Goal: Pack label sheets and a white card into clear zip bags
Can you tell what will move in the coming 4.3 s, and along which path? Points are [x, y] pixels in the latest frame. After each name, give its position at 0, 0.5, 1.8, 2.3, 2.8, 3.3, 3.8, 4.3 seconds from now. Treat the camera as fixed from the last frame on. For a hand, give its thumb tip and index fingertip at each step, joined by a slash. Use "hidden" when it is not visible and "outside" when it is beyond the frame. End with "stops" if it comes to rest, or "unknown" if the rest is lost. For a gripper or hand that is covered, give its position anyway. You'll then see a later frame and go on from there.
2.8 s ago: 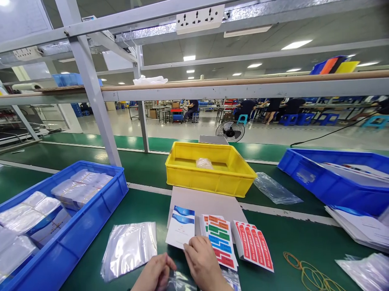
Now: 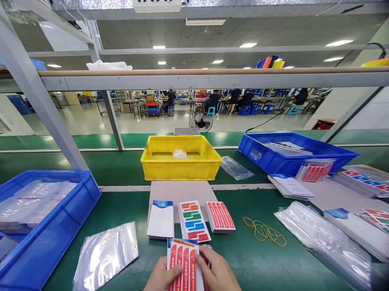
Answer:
red label sheet: [184, 268] [208, 244] [248, 251] [243, 244] [215, 238] [216, 270] hidden hidden
clear zip bag: hidden [189, 275] hidden hidden hidden [218, 263] [220, 269] outside
left hand: [181, 265]/[189, 266] [190, 285]/[191, 289] unknown
right hand: [198, 253]/[194, 250] [220, 239]/[213, 230] [241, 240]/[233, 232] [239, 242]/[235, 214] [220, 240]/[219, 215] [220, 273]/[206, 239] [231, 264]/[211, 258] outside

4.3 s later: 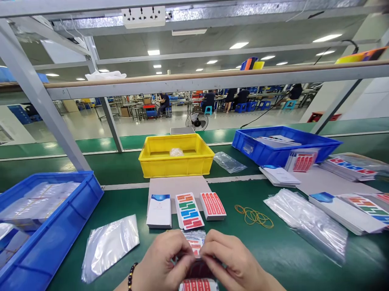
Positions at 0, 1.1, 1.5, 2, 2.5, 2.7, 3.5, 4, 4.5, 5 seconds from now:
clear zip bag: [196, 265] [190, 251] [191, 242] stops
white card with blue header: [159, 210] [159, 210] [159, 210] [159, 210] [159, 210] [159, 210] [157, 209] [158, 211] [155, 243] [163, 247]
clear zip bag: hidden [112, 241] [157, 250] [152, 260] [158, 254] [161, 257] [158, 263] [157, 260] hidden hidden
left hand: [188, 252]/[190, 263] [117, 245]/[116, 256] [155, 258]/[154, 271] [163, 247]/[161, 262] [168, 251]/[162, 265] [163, 244]/[160, 258] [155, 252]/[150, 265] [143, 229]/[157, 246] [148, 231]/[159, 237] [159, 239]/[165, 245]
right hand: [206, 254]/[201, 264] [184, 284]/[178, 249] [163, 259]/[155, 244] [166, 260]/[161, 258] [173, 242]/[173, 254] [169, 247]/[165, 242] [162, 224]/[157, 217] [159, 227]/[158, 217] [169, 241]/[164, 237] [191, 220]/[188, 220]

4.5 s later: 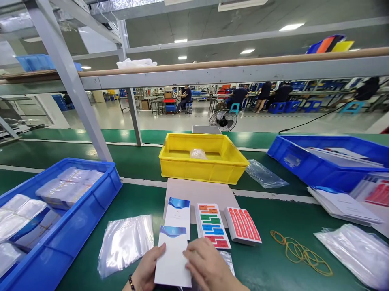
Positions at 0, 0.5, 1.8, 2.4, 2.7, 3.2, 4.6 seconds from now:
white card with blue header: [173, 255] [182, 264] hidden hidden hidden hidden hidden
multicolor label sheet: [212, 225] [211, 222] [184, 259] [200, 264] [200, 265] [199, 238] hidden
red label sheet: [244, 224] [244, 224] [244, 224] [242, 221] [243, 221] [199, 265] outside
left hand: [166, 240]/[178, 249] [179, 254]/[185, 262] [179, 245]/[188, 256] [197, 251]/[202, 260] [199, 251]/[203, 261] [198, 259]/[206, 262] [210, 287]/outside
right hand: [191, 261]/[186, 254] [216, 239]/[213, 238] [219, 250]/[212, 243] [250, 235]/[242, 230] [254, 232]/[240, 224] [211, 277]/[205, 263] outside

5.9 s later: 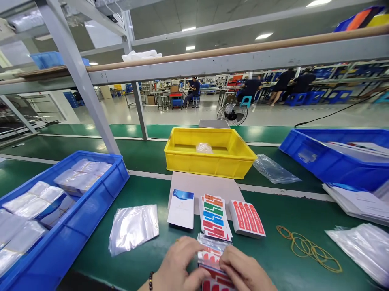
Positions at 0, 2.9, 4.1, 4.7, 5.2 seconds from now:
clear zip bag: [214, 265] hidden [241, 273] stops
white card with blue header: [181, 208] [181, 208] [184, 253] hidden hidden
multicolor label sheet: [214, 216] [214, 216] [214, 217] [199, 255] [214, 260]
left hand: [204, 266]/[204, 256] [167, 259]/[165, 268] [180, 245]/[190, 256] [191, 237]/[203, 252] [210, 253]/[218, 260]

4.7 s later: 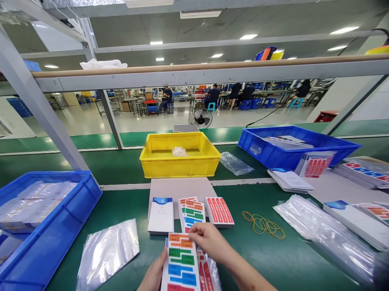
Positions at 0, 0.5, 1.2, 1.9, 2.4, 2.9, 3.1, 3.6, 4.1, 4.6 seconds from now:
multicolor label sheet: [181, 263] [196, 264] [190, 263] [195, 249] [219, 219] [212, 223] [200, 239] hidden hidden hidden
red label sheet: [219, 210] [217, 207] [202, 235] [195, 278] [206, 245] [203, 250] [198, 263] hidden hidden hidden
clear zip bag: hidden hidden hidden hidden [195, 275] [200, 280] [199, 282] [200, 283] outside [200, 278]
left hand: [171, 247]/[184, 259] [189, 258]/[198, 263] [179, 242]/[188, 251] [194, 278]/[200, 273] [185, 276]/[193, 277] [189, 275]/[196, 280] [188, 272]/[196, 276] [189, 277]/[194, 281] [187, 275]/[188, 288] [193, 276]/[193, 269]
right hand: [193, 226]/[194, 235] [214, 214]/[220, 216] [211, 247]/[203, 241] [204, 252]/[201, 246] [223, 228]/[222, 228] [218, 232]/[214, 228] [212, 244]/[206, 232] [209, 277]/[201, 286] [211, 276]/outside [206, 266]/[206, 279]

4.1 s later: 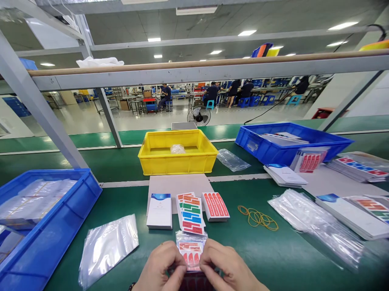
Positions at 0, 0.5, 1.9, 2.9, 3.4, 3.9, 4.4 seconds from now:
clear zip bag: [193, 273] [193, 263] [178, 251] stops
white card with blue header: [159, 209] [159, 209] [159, 209] [159, 209] [159, 209] [158, 212] [161, 251]
clear zip bag: hidden hidden [150, 253] [155, 255] [154, 271] [152, 275] hidden
left hand: [182, 263]/[183, 274] [188, 264]/[189, 258] [153, 253]/[152, 269] [154, 257]/[152, 268] [146, 273]/[147, 275] [144, 248]/[150, 267] [152, 239]/[160, 243]
right hand: [204, 263]/[203, 276] [201, 255]/[201, 267] [165, 261]/[152, 250] unknown

